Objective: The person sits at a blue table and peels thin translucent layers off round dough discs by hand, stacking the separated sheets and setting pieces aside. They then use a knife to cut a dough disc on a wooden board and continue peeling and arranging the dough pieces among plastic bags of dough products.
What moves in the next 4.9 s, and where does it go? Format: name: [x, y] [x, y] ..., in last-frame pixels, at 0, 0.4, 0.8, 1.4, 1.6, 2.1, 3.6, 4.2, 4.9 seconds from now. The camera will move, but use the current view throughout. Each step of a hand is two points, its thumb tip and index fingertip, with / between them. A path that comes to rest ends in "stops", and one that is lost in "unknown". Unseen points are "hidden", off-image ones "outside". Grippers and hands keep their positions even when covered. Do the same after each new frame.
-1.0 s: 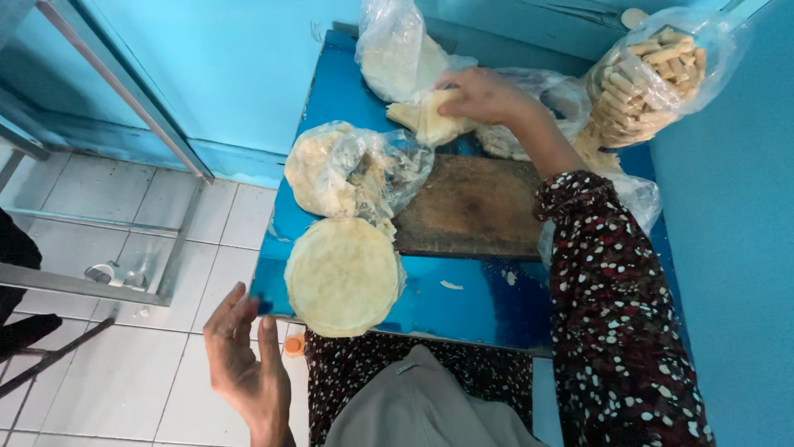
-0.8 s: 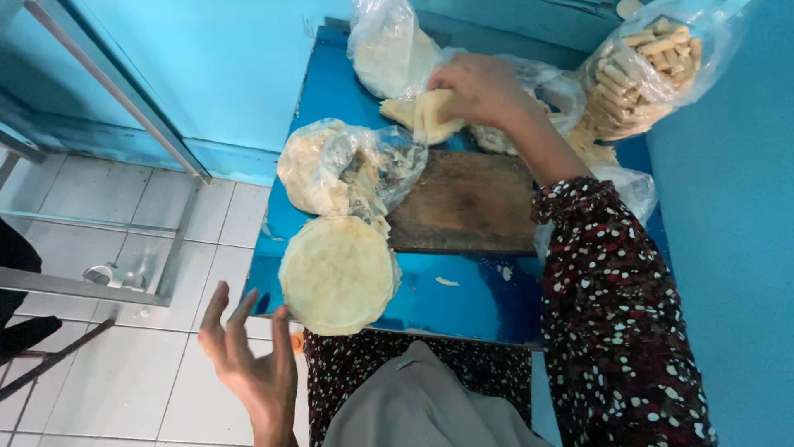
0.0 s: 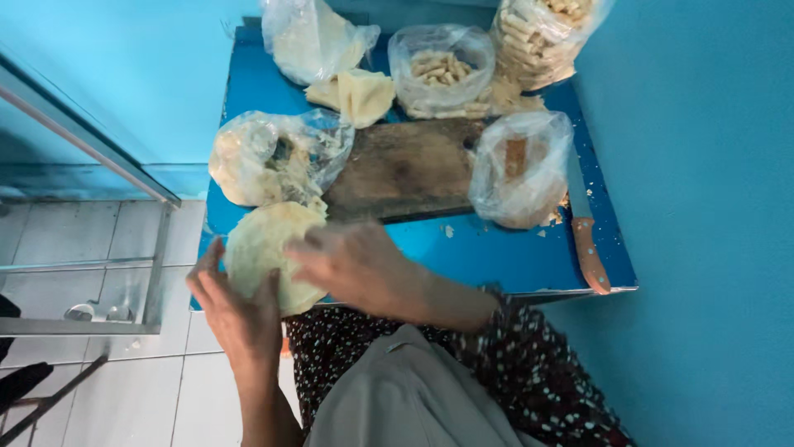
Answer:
stack of round dough discs: [275, 257] [307, 297] [381, 253] [382, 246] [383, 245] [390, 249] [416, 244] [316, 275] [262, 283]
thin translucent dough sheet: hidden hidden hidden hidden hidden hidden [430, 225] [439, 245] [391, 169]
left hand: [274, 276]/[217, 245] [298, 305]/[216, 269] [358, 246]/[343, 207] [354, 249]/[337, 207] [383, 263]/[330, 219] [363, 276]/[392, 250] [421, 278]/[413, 239] [258, 281]/[278, 254] [212, 302]/[231, 276]
right hand: [301, 280]/[299, 254] [358, 321]/[359, 275] [386, 324]/[398, 252] [400, 289]/[400, 276] [413, 265]/[408, 254] [394, 281]/[398, 270] [429, 252]/[437, 235] [488, 204]/[458, 203] [398, 198]/[397, 190]

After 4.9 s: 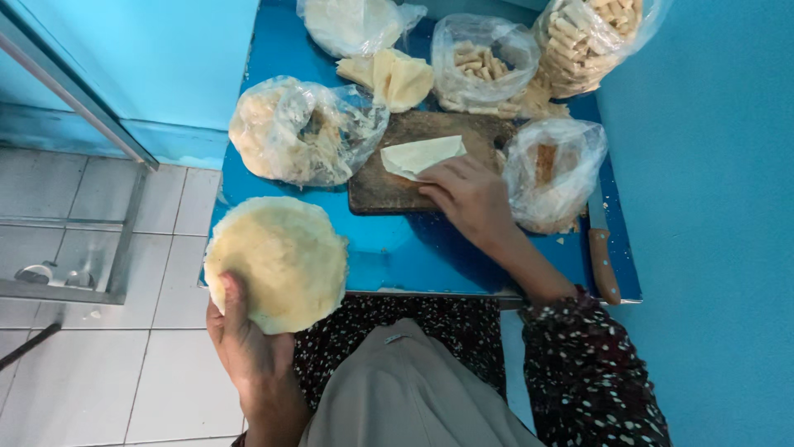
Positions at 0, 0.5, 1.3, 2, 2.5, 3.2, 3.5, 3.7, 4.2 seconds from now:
stack of round dough discs: [277, 263] [283, 261] [290, 262] [291, 265] [288, 264] [305, 272] [303, 274] [307, 269] [308, 271]
thin translucent dough sheet: [422, 159] [424, 169] [424, 163] [438, 160] stops
plastic bag of brown filling: [552, 174] [552, 174] [552, 174] [560, 165] [563, 162] [574, 160] stops
wooden cutting board: [426, 163] [426, 163] [426, 163] [426, 163] [426, 163] [426, 163] [437, 165] [436, 165] [443, 179]
left hand: [223, 278]/[240, 252] [234, 275]/[248, 249] [243, 275]/[253, 252] [244, 278]/[255, 252] [245, 276]/[249, 251] [257, 277]/[269, 253] [252, 278]/[266, 255] [259, 272]/[271, 249] [260, 272]/[276, 251]
right hand: [424, 190]/[425, 182] [449, 194]/[451, 180] [421, 126]/[428, 122] [516, 229]/[503, 194] [566, 173]/[576, 163] [490, 198]/[492, 165] [495, 219]/[493, 174] [500, 216]/[500, 176] [510, 236]/[516, 205]

